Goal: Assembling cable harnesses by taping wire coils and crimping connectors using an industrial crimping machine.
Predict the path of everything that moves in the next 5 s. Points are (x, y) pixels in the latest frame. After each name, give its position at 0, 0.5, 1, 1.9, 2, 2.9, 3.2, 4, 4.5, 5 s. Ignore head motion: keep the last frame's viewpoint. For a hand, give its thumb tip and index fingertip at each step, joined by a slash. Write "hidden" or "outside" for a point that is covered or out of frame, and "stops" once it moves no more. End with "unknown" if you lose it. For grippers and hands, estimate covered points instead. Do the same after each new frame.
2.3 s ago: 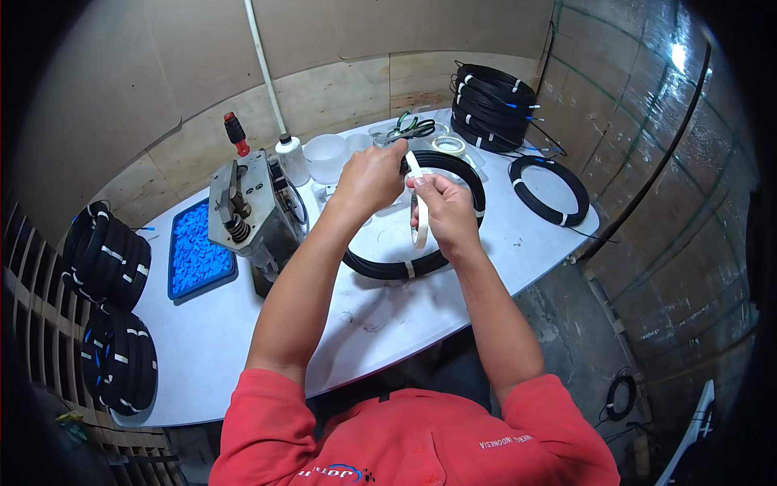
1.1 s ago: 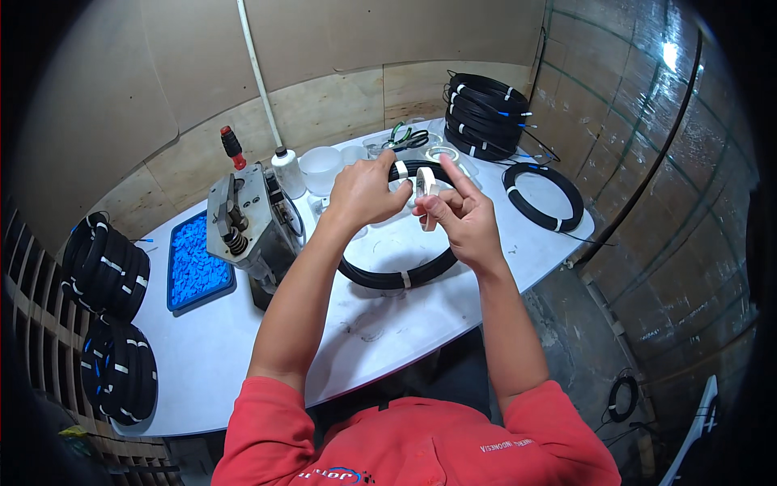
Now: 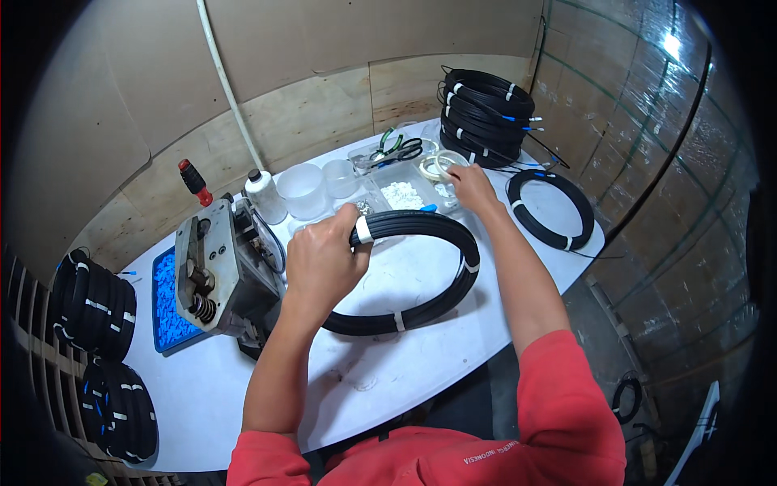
black cable coil with white tape bands: (391, 272) (395, 269) (397, 276) (404, 271) (405, 273) (409, 252) (395, 236) (392, 238) (397, 243) (400, 245)
left hand: (361, 240)/(349, 231) (370, 232)/(359, 224) (385, 237)/(372, 227) (390, 226)/(386, 214) (393, 229)/(391, 215) (357, 260)/(318, 234) (346, 262)/(344, 271) (349, 270)/(347, 277) (354, 282)/(349, 278) (376, 307)/(350, 276)
right hand: (451, 180)/(447, 173) (421, 233)/(413, 206) (409, 246)/(423, 225) (421, 230)/(427, 209) (424, 230)/(431, 210) (456, 217)/(463, 211) (466, 226)/(469, 241) (458, 252)/(456, 269) (459, 259)/(457, 272) (462, 259)/(461, 274)

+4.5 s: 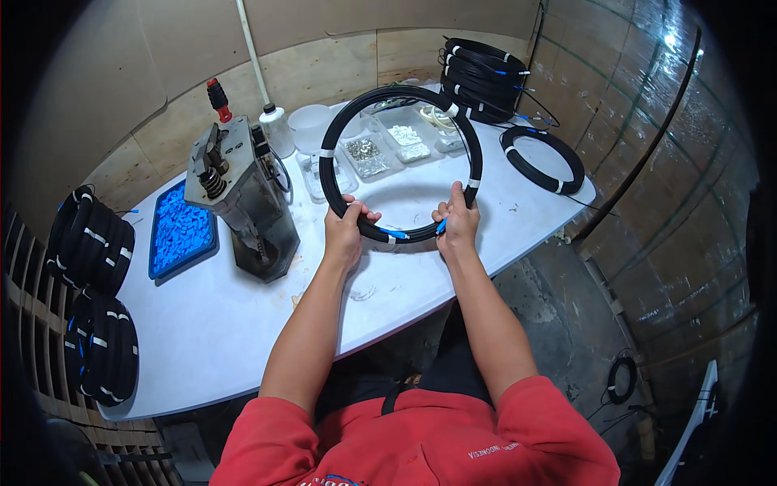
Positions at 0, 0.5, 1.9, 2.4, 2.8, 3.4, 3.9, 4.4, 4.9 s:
black cable coil with white tape bands: (401, 164) (403, 165) (396, 177) (394, 174) (407, 171) (409, 152) (397, 178) (395, 181) (401, 180)
left hand: (357, 201)/(353, 199) (378, 223)/(354, 197) (336, 183)/(335, 194) (335, 181)/(334, 189) (344, 184)/(343, 184) (362, 195)/(357, 196) (336, 189)/(333, 196) (335, 186)/(333, 196) (346, 186)/(342, 190)
right hand: (458, 181)/(456, 195) (461, 182)/(460, 198) (450, 157)/(457, 163) (450, 155)/(456, 158) (468, 165)/(471, 172) (459, 191)/(459, 200) (454, 159)/(460, 155) (456, 166)/(464, 156) (462, 166)/(466, 163)

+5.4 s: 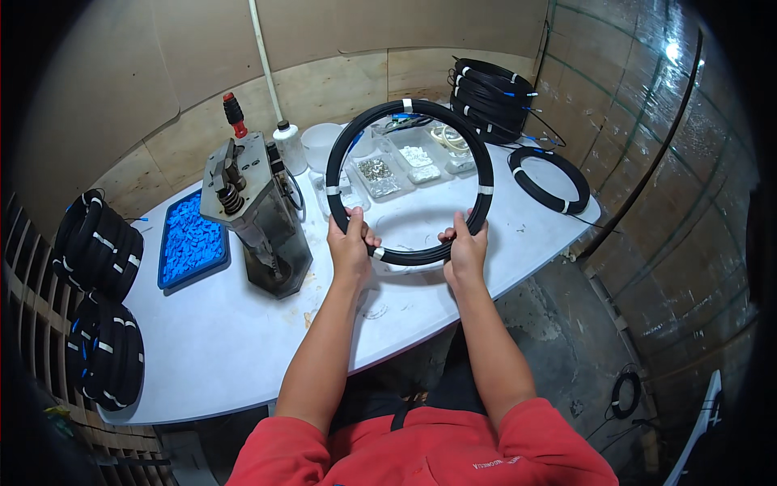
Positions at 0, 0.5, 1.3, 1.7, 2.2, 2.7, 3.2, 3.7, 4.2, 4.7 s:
black cable coil with white tape bands: (409, 182) (413, 207) (405, 204) (408, 205) (411, 203) (401, 186) (407, 205) (406, 204) (410, 191) (400, 184)
left hand: (358, 207)/(354, 214) (350, 209)/(349, 211) (345, 204)/(347, 210) (349, 203)/(349, 210) (341, 198)/(338, 201) (350, 217)/(337, 208) (348, 219)/(342, 208) (347, 213)/(341, 203) (338, 200)/(334, 194) (346, 215)/(336, 204)
right hand: (460, 212)/(465, 211) (472, 194)/(474, 193) (461, 194)/(464, 194) (463, 197)/(468, 195) (468, 198)/(470, 198) (458, 210)/(460, 210) (478, 180)/(472, 183) (477, 180)/(469, 187) (489, 181)/(476, 184) (483, 188)/(468, 189)

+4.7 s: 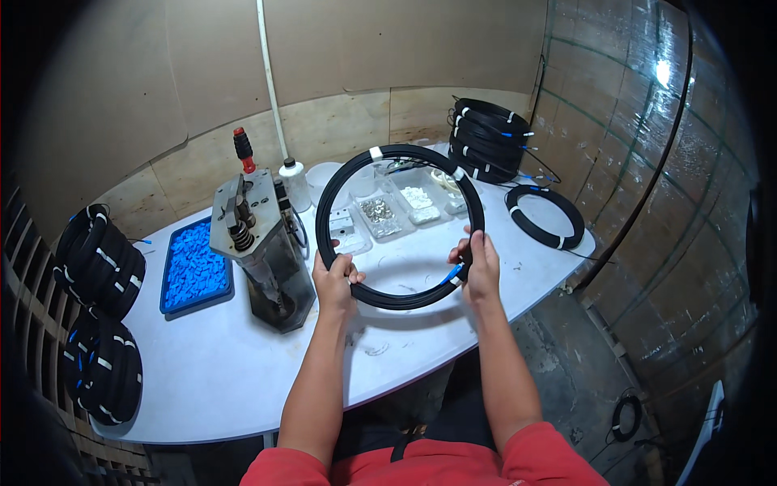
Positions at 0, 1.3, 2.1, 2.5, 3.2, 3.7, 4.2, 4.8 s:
black cable coil with white tape bands: (399, 227) (410, 241) (411, 238) (401, 223) (404, 251) (416, 243) (418, 243) (425, 216)
left hand: (347, 256)/(337, 245) (355, 257)/(348, 244) (351, 248)/(344, 239) (349, 246)/(346, 252) (353, 248)/(347, 254) (370, 285)/(358, 255) (376, 280)/(361, 256) (398, 267)/(389, 258)
right hand: (478, 230)/(464, 230) (465, 237)/(465, 244) (481, 230)/(478, 251) (469, 237)/(461, 245) (459, 226)/(464, 243) (472, 225)/(473, 243) (476, 230)/(478, 248) (484, 247)/(470, 266)

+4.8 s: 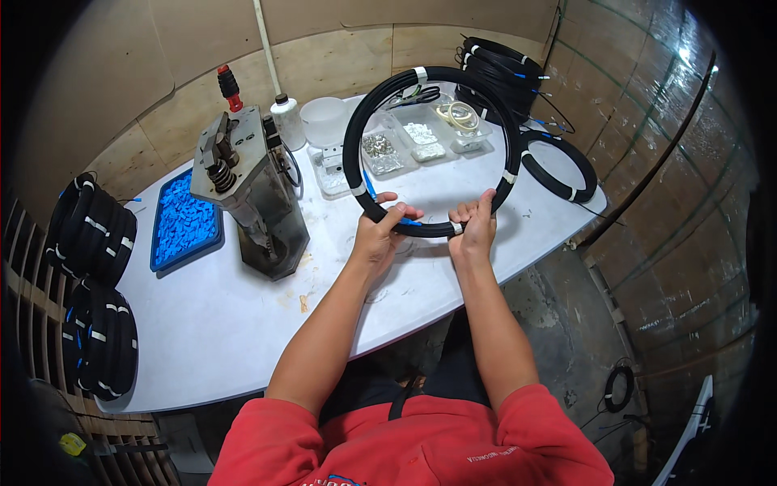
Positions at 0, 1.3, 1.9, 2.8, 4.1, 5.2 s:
black cable coil with white tape bands: (431, 152) (397, 160) (396, 163) (396, 160) (405, 148) (390, 168)
left hand: (400, 206)/(390, 196) (350, 187)/(347, 191) (352, 188)/(345, 191) (349, 187)/(344, 191) (360, 187)/(348, 181) (329, 182)/(327, 185)
right hand: (495, 189)/(478, 209) (456, 166)/(458, 170) (454, 165)/(457, 175) (457, 161)/(457, 172) (461, 171)/(464, 178) (458, 166)/(456, 184)

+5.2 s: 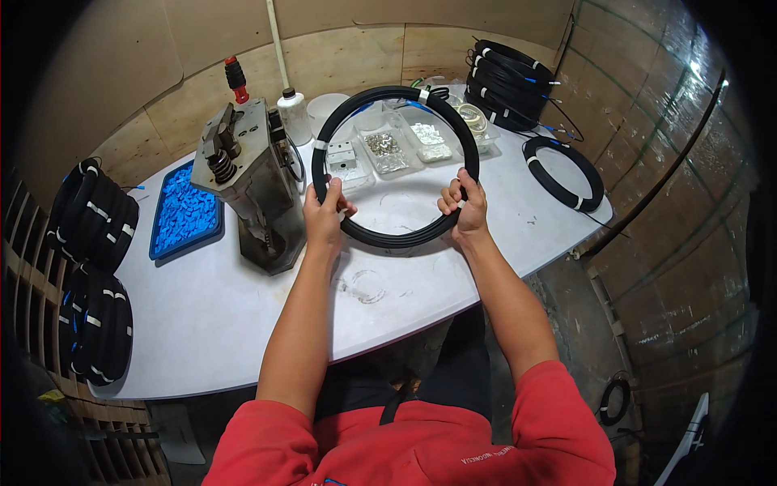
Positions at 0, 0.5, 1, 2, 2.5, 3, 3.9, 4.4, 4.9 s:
left hand: (333, 178)/(331, 181) (333, 174)/(334, 183) (322, 173)/(332, 172) (319, 174)/(330, 175) (319, 175)/(322, 159) (331, 181)/(334, 189) (368, 230)/(333, 176) (366, 217)/(338, 182) (348, 184)/(344, 193)
right hand: (465, 168)/(462, 187) (479, 165)/(458, 164) (485, 165)/(461, 160) (481, 164)/(457, 159) (481, 162)/(475, 147) (480, 152)/(476, 143) (467, 177)/(474, 160) (468, 179)/(476, 161) (466, 181)/(470, 164)

